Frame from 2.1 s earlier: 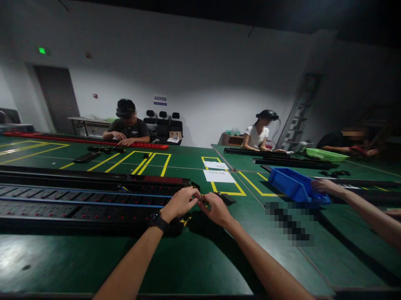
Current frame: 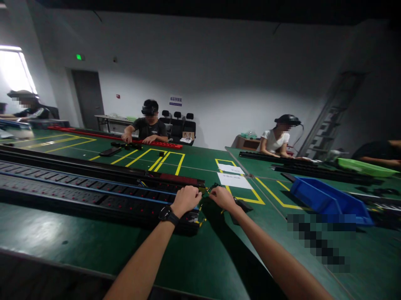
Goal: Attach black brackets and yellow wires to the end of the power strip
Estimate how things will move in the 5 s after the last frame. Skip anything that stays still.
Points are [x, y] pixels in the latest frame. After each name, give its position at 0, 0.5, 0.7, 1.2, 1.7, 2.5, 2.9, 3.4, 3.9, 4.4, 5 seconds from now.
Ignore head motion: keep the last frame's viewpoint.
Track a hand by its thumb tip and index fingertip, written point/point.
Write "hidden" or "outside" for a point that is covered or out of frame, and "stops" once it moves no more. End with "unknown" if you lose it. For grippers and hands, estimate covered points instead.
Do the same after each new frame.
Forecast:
black bracket with yellow wire: [224, 209] [224, 209] [224, 209] [224, 209] [224, 209] [234, 205] [232, 204] [232, 204] [231, 205] stops
black bracket with yellow wire: [211, 193] [220, 195] [235, 199] [243, 199] [243, 200] hidden hidden [257, 198] stops
left hand: [201, 193]/[197, 199] [200, 193]/[196, 200] [200, 194]/[196, 200] [200, 192]/[202, 189] [202, 194]/[204, 191] [206, 190]/[199, 194] [204, 189]/[197, 197] [204, 191]/[197, 199] stops
right hand: [211, 195]/[211, 198] [219, 196]/[220, 201] [239, 196]/[238, 201] [242, 201]/[242, 205] [240, 202]/[242, 210] [239, 188]/[239, 199] [236, 189]/[238, 197] [241, 190]/[243, 198] [235, 194]/[233, 203] [233, 205]/[231, 205] [232, 206]/[230, 207]

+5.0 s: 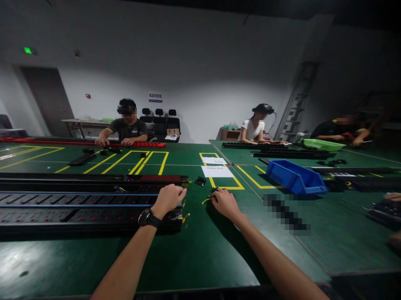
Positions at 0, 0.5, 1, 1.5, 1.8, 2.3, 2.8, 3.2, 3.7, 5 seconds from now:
left hand: [186, 189]/[180, 198] [186, 189]/[180, 199] [186, 189]/[180, 198] [186, 190]/[180, 198] [186, 190]/[180, 198] [186, 190]/[181, 198] [186, 190]/[180, 198] [186, 190]/[180, 198] [186, 190]/[181, 199] [178, 179]/[174, 189]
right hand: [214, 197]/[213, 199] [216, 194]/[216, 198] [215, 192]/[214, 193] [212, 187]/[212, 187] [206, 190]/[205, 191] [202, 194]/[199, 198] stops

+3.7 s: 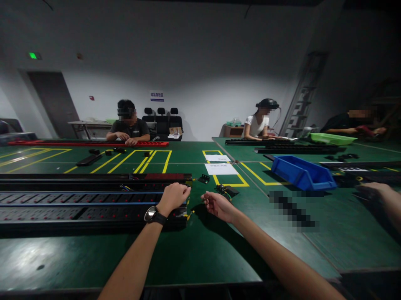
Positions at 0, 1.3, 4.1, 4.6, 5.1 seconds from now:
left hand: [190, 188]/[185, 196] [182, 177]/[178, 187] [192, 191]/[186, 200] stops

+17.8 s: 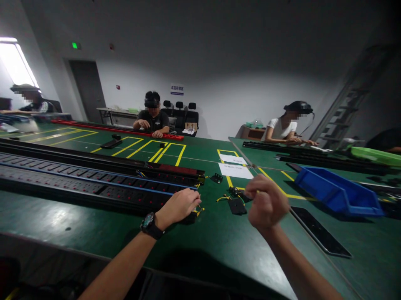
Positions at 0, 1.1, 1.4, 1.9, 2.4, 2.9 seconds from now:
left hand: [200, 201]/[198, 204] [198, 203]/[197, 205] [198, 202]/[194, 206] [203, 215]/[198, 208] [202, 212]/[198, 209] [200, 213]/[202, 211]

